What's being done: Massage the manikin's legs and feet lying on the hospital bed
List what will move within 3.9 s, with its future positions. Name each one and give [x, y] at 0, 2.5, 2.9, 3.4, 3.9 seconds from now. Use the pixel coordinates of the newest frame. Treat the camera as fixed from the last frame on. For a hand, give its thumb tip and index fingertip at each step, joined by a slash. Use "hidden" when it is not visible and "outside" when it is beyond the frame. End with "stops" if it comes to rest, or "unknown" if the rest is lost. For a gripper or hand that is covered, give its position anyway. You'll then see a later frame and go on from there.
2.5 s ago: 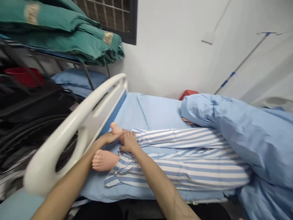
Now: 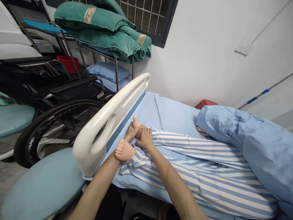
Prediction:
manikin's right foot: [136, 124] [140, 130] [142, 133] [133, 123] hidden
manikin's left foot: [125, 151] [123, 150] [124, 150] [113, 146] hidden
left hand: [133, 134]/[132, 137] [121, 136]/[116, 145] [146, 128]/[145, 131] [141, 134]/[146, 129] unknown
right hand: [138, 141]/[141, 126] [126, 164]/[130, 151] [125, 164]/[129, 150] [123, 161]/[124, 150] unknown

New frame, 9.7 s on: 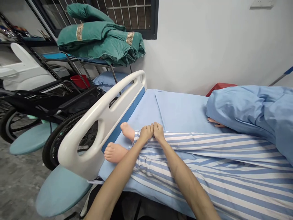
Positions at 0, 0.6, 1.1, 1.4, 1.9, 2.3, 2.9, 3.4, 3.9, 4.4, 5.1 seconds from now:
left hand: [151, 129]/[151, 129] [151, 122]/[152, 128] [153, 127]/[154, 130] [153, 127]/[155, 131] [154, 125]/[157, 131] [153, 126]/[156, 130] [156, 125]/[158, 132] [155, 125]/[157, 132] [153, 125]/[153, 132] [150, 126]/[152, 131] [150, 126]/[152, 132]

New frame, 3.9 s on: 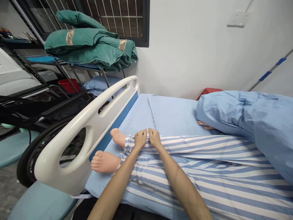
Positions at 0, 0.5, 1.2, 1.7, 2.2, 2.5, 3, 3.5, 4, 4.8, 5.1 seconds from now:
left hand: [145, 129]/[146, 136] [143, 129]/[145, 135] [142, 130]/[144, 136] [143, 128]/[144, 135] [142, 128]/[143, 135] [144, 128]/[144, 136] [149, 127]/[150, 134] [151, 128]/[151, 135] [156, 126]/[157, 133] [164, 122]/[165, 128] [165, 126]/[167, 132]
right hand: [149, 128]/[148, 135] [145, 127]/[143, 134] [145, 126]/[144, 133] [146, 128]/[143, 134] [144, 128]/[142, 133] [147, 129]/[145, 135] [152, 125]/[150, 133] [154, 127]/[152, 133] [159, 124]/[158, 132] [168, 125]/[167, 132] [169, 124]/[167, 131]

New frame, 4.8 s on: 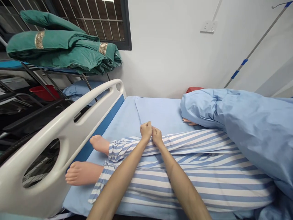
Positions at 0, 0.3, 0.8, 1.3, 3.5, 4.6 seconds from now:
left hand: [148, 124]/[150, 130] [151, 128]/[153, 134] [154, 128]/[155, 134] [159, 127]/[160, 133] [180, 126]/[181, 130] [187, 125]/[189, 131]
right hand: [153, 126]/[152, 133] [153, 126]/[152, 132] [159, 128]/[158, 133] [161, 125]/[158, 130] [183, 121]/[183, 127] [194, 121]/[190, 125]

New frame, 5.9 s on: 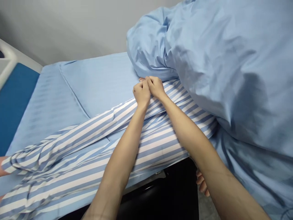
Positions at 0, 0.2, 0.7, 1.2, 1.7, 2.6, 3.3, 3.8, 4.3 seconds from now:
left hand: [144, 79]/[148, 87] [147, 76]/[152, 82] [151, 81]/[155, 87] [84, 102]/[84, 112] [35, 127]/[36, 138] [28, 118]/[33, 128] [55, 122]/[50, 133] [58, 114]/[61, 125] [65, 112]/[62, 123]
right hand: [144, 76]/[145, 83] [151, 69]/[149, 81] [156, 65]/[158, 80] [155, 76]/[156, 84] [157, 78]/[158, 87] [35, 120]/[51, 131] [42, 123]/[64, 129] [49, 110]/[69, 119] [61, 110]/[79, 118]

